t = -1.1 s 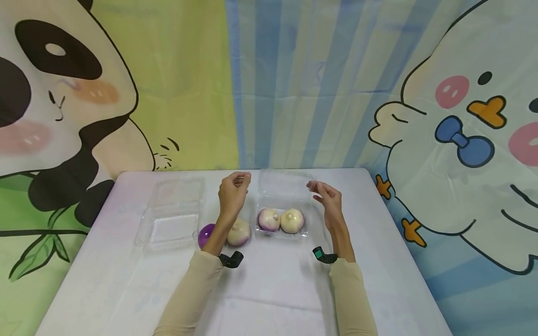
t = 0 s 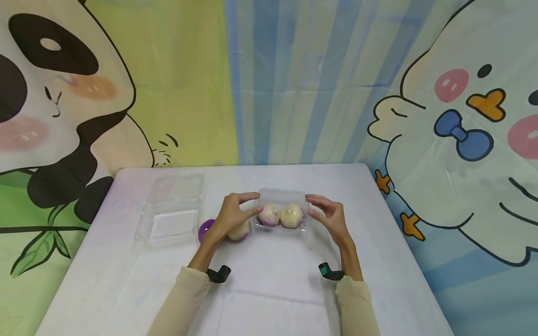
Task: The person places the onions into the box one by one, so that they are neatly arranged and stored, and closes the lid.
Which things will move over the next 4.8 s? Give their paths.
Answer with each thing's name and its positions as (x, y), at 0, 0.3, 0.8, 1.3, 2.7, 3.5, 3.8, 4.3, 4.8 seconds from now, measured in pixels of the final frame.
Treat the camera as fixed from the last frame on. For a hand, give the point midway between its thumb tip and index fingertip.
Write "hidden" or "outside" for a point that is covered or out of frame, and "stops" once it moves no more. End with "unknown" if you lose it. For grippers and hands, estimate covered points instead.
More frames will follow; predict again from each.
clear plastic box with two pale onions: (281, 212) (282, 212) (281, 212) (281, 212) (283, 212) (289, 212) (291, 213) (296, 210) (297, 209)
left hand: (259, 203) (259, 209) (260, 213) (261, 214) (256, 211) (259, 222) (258, 223) (269, 221) (272, 219)
right hand: (307, 206) (304, 213) (301, 216) (300, 217) (305, 225) (314, 225) (316, 229) (319, 228) (322, 226)

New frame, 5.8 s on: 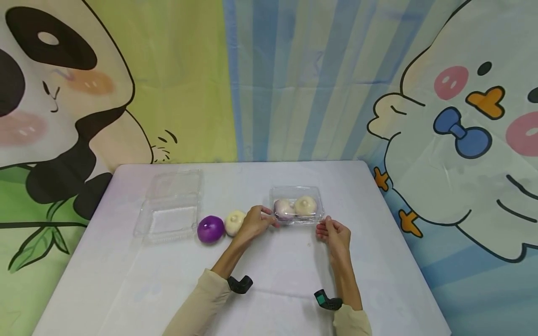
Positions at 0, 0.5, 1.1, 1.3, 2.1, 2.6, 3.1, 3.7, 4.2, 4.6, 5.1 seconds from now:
clear plastic box with two pale onions: (297, 205) (307, 205) (333, 201) (334, 199) (367, 198) stops
left hand: (271, 217) (285, 219) (290, 220) (270, 213) (205, 207) (185, 209) (146, 210) (158, 206) (136, 210) stops
right hand: (322, 220) (327, 215) (329, 200) (327, 199) (365, 202) (365, 201) (343, 195) (292, 202) (257, 210) (244, 215) (237, 218)

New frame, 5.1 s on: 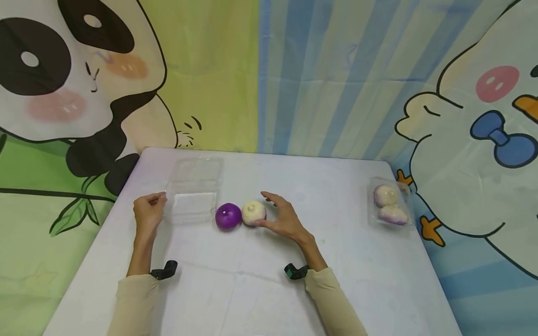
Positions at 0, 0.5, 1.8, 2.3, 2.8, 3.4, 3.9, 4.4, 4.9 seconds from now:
pale onion with purple tinge: (254, 214) (254, 214) (254, 214) (255, 214) (255, 212) (255, 209) (257, 206) (256, 204) (252, 202)

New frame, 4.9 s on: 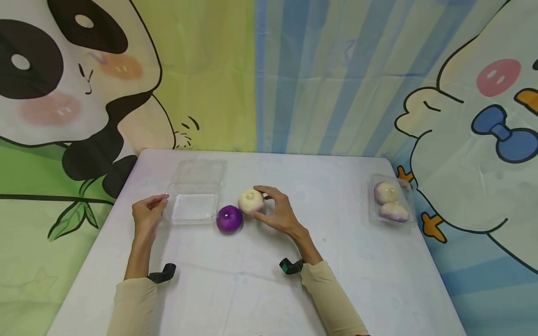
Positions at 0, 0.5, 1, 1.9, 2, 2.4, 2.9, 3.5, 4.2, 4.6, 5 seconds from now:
pale onion with purple tinge: (251, 203) (243, 201) (231, 199) (210, 197) (208, 197) (204, 199) (201, 200) (202, 203) (203, 206) stops
right hand: (250, 202) (240, 201) (228, 198) (208, 197) (207, 198) (203, 198) (199, 199) (197, 201) (198, 204) (196, 202) (197, 197)

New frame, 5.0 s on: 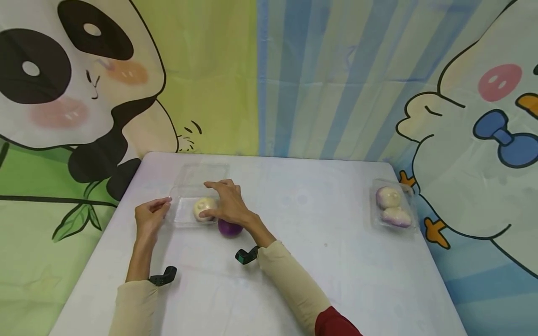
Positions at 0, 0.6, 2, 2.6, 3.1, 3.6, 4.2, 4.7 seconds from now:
purple onion: (230, 225) (230, 225) (231, 223) (231, 223) (231, 222) (232, 222) (235, 222) (227, 211)
right hand: (199, 200) (209, 198) (225, 223) (225, 224) (226, 223) (226, 223) (229, 222) (221, 211)

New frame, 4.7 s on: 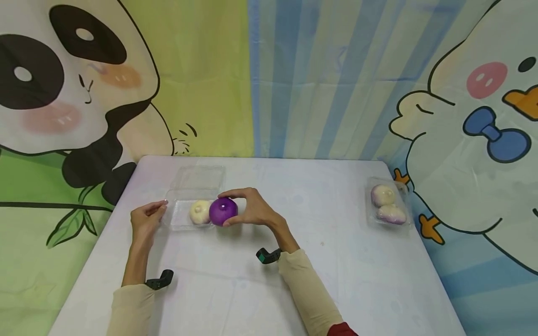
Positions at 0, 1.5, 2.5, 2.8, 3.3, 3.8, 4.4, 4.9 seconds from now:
purple onion: (224, 212) (181, 204) (175, 205) (177, 208) (178, 210) (180, 213) stops
right hand: (217, 212) (174, 205) (167, 206) (169, 208) (171, 211) (173, 213) (171, 209) (174, 202)

